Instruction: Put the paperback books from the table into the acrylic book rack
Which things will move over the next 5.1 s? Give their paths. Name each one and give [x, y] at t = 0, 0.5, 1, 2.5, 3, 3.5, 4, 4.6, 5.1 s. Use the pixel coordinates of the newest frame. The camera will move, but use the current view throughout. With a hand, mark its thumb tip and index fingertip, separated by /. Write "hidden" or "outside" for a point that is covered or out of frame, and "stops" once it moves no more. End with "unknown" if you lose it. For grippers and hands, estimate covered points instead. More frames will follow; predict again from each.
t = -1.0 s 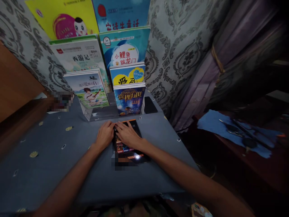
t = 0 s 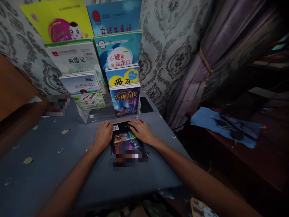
black and orange animal paperback with lion cover: [127, 142] [127, 142] [128, 142] [126, 135] [126, 135] [126, 134] [127, 132] [127, 133] [126, 134]
left hand: [111, 127]/[113, 128] [111, 128]/[115, 126] [118, 128]/[121, 125] [130, 122]/[133, 118] [133, 124]/[136, 121] [133, 128]/[138, 126] [139, 145]/[144, 142] [140, 151]/[145, 148] [133, 155]/[140, 150]
right hand: [131, 127]/[127, 124] [132, 127]/[127, 124] [133, 127]/[126, 123] [138, 115]/[134, 111] [138, 116]/[134, 112] [137, 115]/[134, 112] [137, 115]/[134, 112] [135, 120]/[131, 115] [138, 133]/[132, 130]

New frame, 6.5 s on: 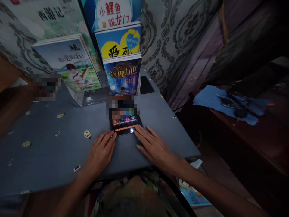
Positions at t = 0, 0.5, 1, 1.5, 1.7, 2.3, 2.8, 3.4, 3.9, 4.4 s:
black and orange animal paperback with lion cover: [124, 117] [123, 118] [122, 116] [123, 116] [123, 116] [122, 118] [126, 115] [114, 102] [122, 120] [123, 123]
left hand: [113, 143]/[120, 132] [113, 125]/[114, 118] [114, 117]/[114, 111] [111, 113]/[109, 106] [111, 113]/[107, 106] [110, 114]/[108, 106] [111, 116]/[113, 109] [101, 108]/[105, 109] [108, 114]/[106, 107] [112, 120]/[110, 110]
right hand: [138, 145]/[131, 132] [132, 128]/[127, 122] [128, 115]/[125, 108] [129, 114]/[128, 107] [129, 114]/[127, 108] [132, 109]/[131, 105] [137, 107]/[134, 99] [134, 104]/[133, 109] [132, 108]/[139, 115] [131, 111]/[138, 117]

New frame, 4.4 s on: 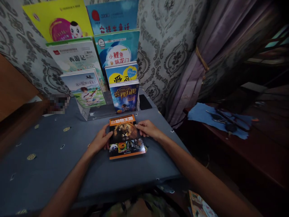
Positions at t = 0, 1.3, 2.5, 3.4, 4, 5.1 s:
left hand: [115, 133]/[113, 124] [134, 129]/[130, 130] [127, 149]/[129, 139] [119, 156]/[123, 150] [118, 152]/[123, 149] [113, 121]/[119, 116]
right hand: [132, 125]/[139, 131] [142, 112]/[138, 111] [138, 118]/[136, 117] [129, 134]/[123, 135] [125, 159]/[126, 164] [124, 144]/[123, 148]

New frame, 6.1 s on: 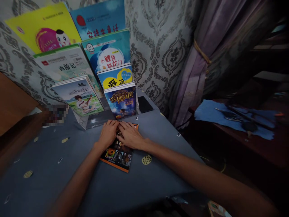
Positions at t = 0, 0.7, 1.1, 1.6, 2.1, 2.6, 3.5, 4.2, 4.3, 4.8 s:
left hand: [116, 127]/[120, 123] [116, 128]/[123, 122] [121, 127]/[125, 124] [124, 129]/[130, 122] [124, 131]/[133, 123] [122, 129]/[127, 121] [126, 127]/[129, 123] [129, 131]/[133, 128] [129, 132]/[133, 130] [131, 141]/[135, 138]
right hand: [117, 136]/[117, 126] [132, 131]/[128, 127] [131, 132]/[127, 127] [135, 128]/[131, 128] [137, 127]/[134, 129] [133, 126]/[129, 127] [134, 132]/[125, 129] [138, 143]/[127, 142] [139, 146]/[127, 144] [142, 157]/[130, 155]

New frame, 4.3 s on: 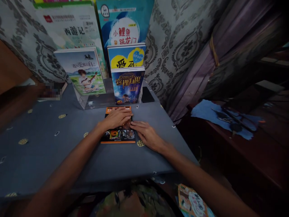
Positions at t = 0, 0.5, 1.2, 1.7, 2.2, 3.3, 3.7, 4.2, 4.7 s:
left hand: [130, 117]/[133, 116] [130, 124]/[134, 123] [130, 133]/[135, 131] [131, 144]/[135, 138] [131, 152]/[133, 141] [106, 152]/[109, 142] [104, 153]/[108, 143] [100, 152]/[105, 145] [101, 151]/[106, 146]
right hand: [137, 130]/[127, 127] [139, 139]/[128, 136] [140, 145]/[129, 142] [140, 148]/[129, 145] [141, 147]/[131, 145] [135, 149]/[125, 147] [116, 154]/[108, 153] [108, 151]/[104, 151] [105, 141]/[101, 142]

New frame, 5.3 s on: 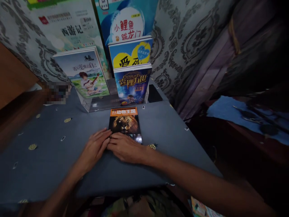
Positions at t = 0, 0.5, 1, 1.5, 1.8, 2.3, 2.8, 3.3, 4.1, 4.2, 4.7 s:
black and orange animal paperback with lion cover: [125, 126] [124, 126] [125, 126] [124, 127] [124, 128] [124, 128] [125, 127] [124, 123] [123, 121] [122, 120] [110, 125]
left hand: [107, 139]/[113, 133] [110, 122]/[113, 119] [113, 113]/[115, 113] [113, 114]/[115, 113] [113, 114]/[115, 113] [111, 115]/[114, 109] [114, 113]/[114, 111] [111, 109]/[113, 109] [108, 109]/[112, 108] [107, 107]/[111, 106] [89, 116]/[98, 111]
right hand: [110, 150]/[106, 150] [110, 151]/[106, 150] [110, 151]/[107, 150] [120, 127]/[117, 121] [132, 116]/[129, 111] [132, 116]/[131, 110] [133, 113]/[132, 105] [132, 106]/[130, 110] [132, 104]/[126, 103] [133, 103]/[126, 101] [125, 111]/[118, 109]

